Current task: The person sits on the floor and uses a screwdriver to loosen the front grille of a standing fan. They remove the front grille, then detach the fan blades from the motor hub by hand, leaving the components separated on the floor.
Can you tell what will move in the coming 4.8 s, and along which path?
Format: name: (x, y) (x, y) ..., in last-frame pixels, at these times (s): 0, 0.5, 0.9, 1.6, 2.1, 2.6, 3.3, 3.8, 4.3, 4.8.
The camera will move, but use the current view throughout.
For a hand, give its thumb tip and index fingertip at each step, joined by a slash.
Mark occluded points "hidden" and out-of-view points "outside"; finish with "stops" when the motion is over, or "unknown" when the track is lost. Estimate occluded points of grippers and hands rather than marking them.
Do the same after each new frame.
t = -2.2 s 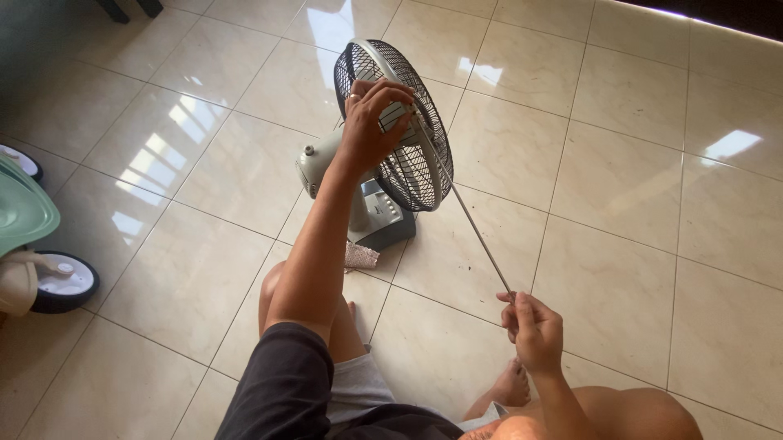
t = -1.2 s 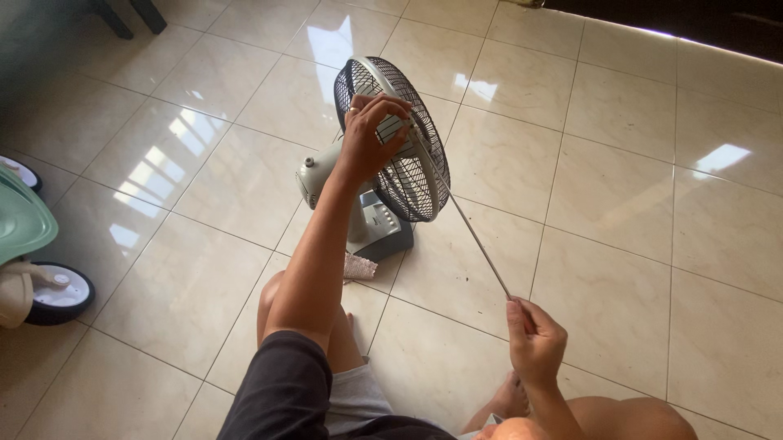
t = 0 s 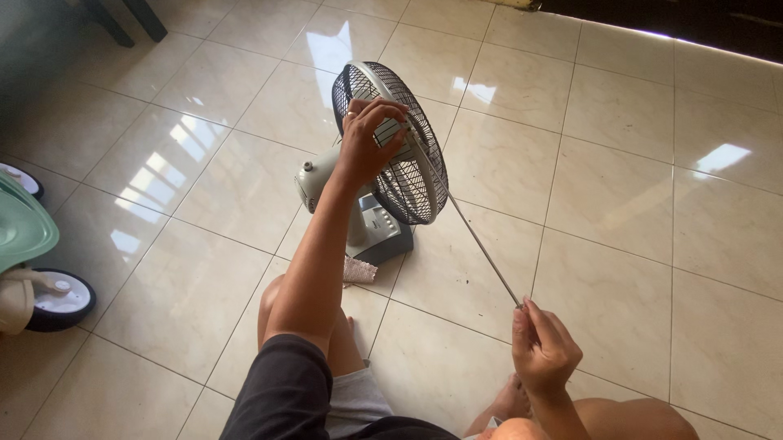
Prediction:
right hand: (518, 309)/(525, 300) (521, 304)/(495, 312) (518, 311)/(526, 302) (501, 311)/(500, 298) (523, 307)/(506, 303) (513, 311)/(523, 303) (518, 310)/(527, 299) (516, 309)/(515, 295) (504, 308)/(493, 301) (519, 306)/(486, 312)

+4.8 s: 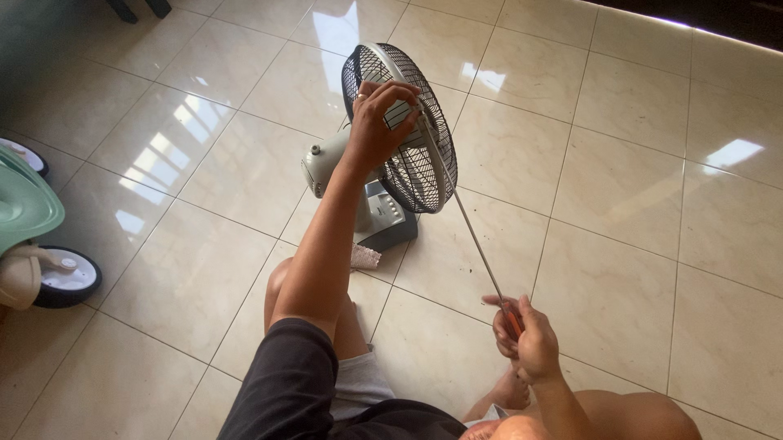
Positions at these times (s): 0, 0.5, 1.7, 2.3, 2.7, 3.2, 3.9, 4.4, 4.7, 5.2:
right hand: (524, 297)/(489, 302) (515, 298)/(514, 287) (515, 294)/(485, 309) (523, 297)/(517, 291) (513, 297)/(497, 297) (524, 296)/(502, 295) (516, 299)/(499, 299) (518, 299)/(488, 308) (502, 303)/(492, 297) (510, 301)/(496, 297)

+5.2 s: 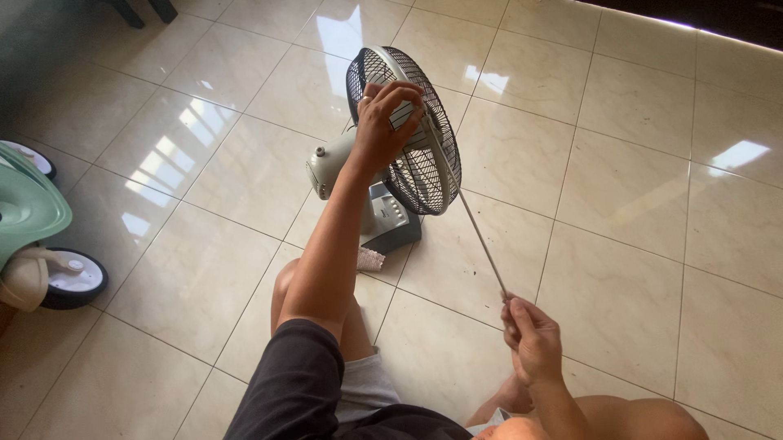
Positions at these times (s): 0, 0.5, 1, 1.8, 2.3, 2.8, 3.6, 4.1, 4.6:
right hand: (516, 302)/(502, 298) (517, 302)/(503, 295) (520, 300)/(506, 297) (521, 301)/(509, 296) (516, 304)/(513, 292) (510, 306)/(517, 296) (525, 304)/(504, 297) (506, 303)/(509, 297) (511, 302)/(498, 303)

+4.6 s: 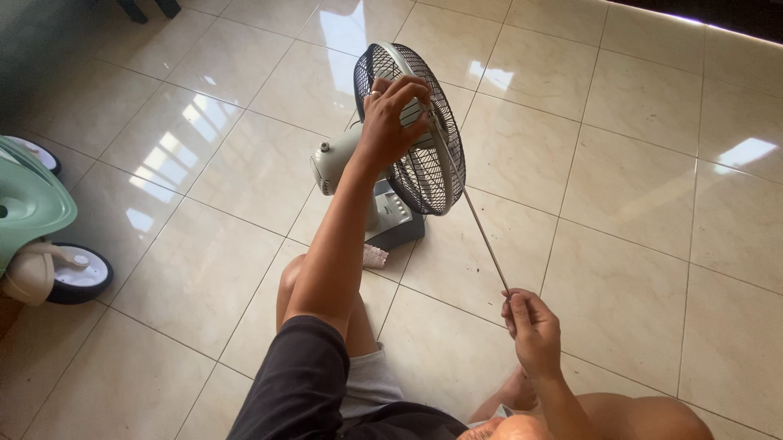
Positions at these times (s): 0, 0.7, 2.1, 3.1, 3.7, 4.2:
long screwdriver with orange handle: (487, 243) (537, 189) (496, 98) (555, 123) (552, 186) (521, 269)
grey electric fan: (387, 166) (389, 160) (385, 154) (416, 147) stops
round black wire front grille: (443, 130) (443, 130) (444, 126) (473, 142) stops
left hand: (426, 116)/(426, 106) (426, 126)/(414, 88) (366, 169)/(318, 187) (386, 135)/(358, 135) (404, 132)/(366, 110) (447, 166)/(442, 120)
right hand: (516, 297)/(502, 298) (485, 266)/(501, 287) (470, 130)/(468, 147) (455, 184)/(478, 169) (510, 225)/(504, 236) (503, 292)/(503, 301)

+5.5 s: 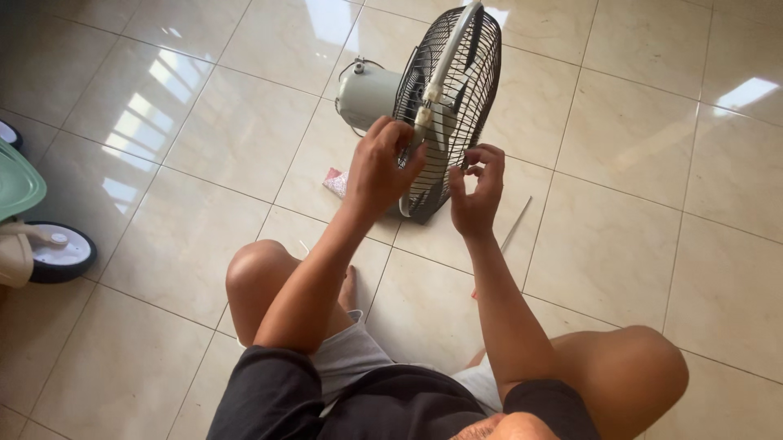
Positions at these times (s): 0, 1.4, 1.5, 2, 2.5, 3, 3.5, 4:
grey electric fan: (414, 122) (388, 131) stops
round black wire front grille: (469, 112) (429, 134) (431, 135) (432, 136) (432, 135) (433, 135) (431, 135) (436, 154)
left hand: (420, 147)/(410, 141) (367, 160)/(358, 151) (369, 161)/(360, 152) (368, 161)/(356, 153) (366, 161)/(357, 157) (365, 160)/(355, 155) (370, 161)/(361, 154) (373, 161)/(357, 150)
right hand: (452, 169)/(466, 156) (376, 156)/(401, 139) (374, 157)/(402, 138) (382, 162)/(403, 137) (380, 164)/(400, 141) (382, 166)/(405, 143) (382, 162)/(407, 137) (431, 138)/(461, 125)

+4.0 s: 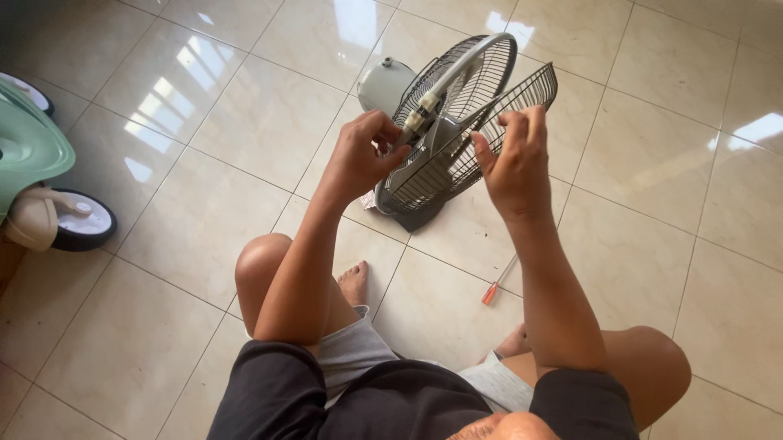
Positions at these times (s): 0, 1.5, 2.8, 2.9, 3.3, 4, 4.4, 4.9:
grey electric fan: (422, 126) (444, 115) (444, 115) (444, 115) (444, 115) (441, 111) (449, 119) (451, 132)
round black wire front grille: (475, 147) (562, 173) (541, 185) (541, 186) (534, 190) stops
left hand: (410, 149)/(396, 137) (523, 225)/(530, 224) (463, 225)/(468, 209) (468, 222)/(472, 208) (439, 169)/(404, 151) (380, 148)/(377, 124) (367, 102)/(376, 93) (392, 114)/(385, 90)
right hand: (471, 130)/(501, 120) (587, 229)/(581, 225) (518, 226)/(513, 231) (515, 228)/(507, 236) (506, 153)/(498, 152) (539, 74)/(514, 73) (558, 111)/(537, 100) (549, 93)/(559, 73)

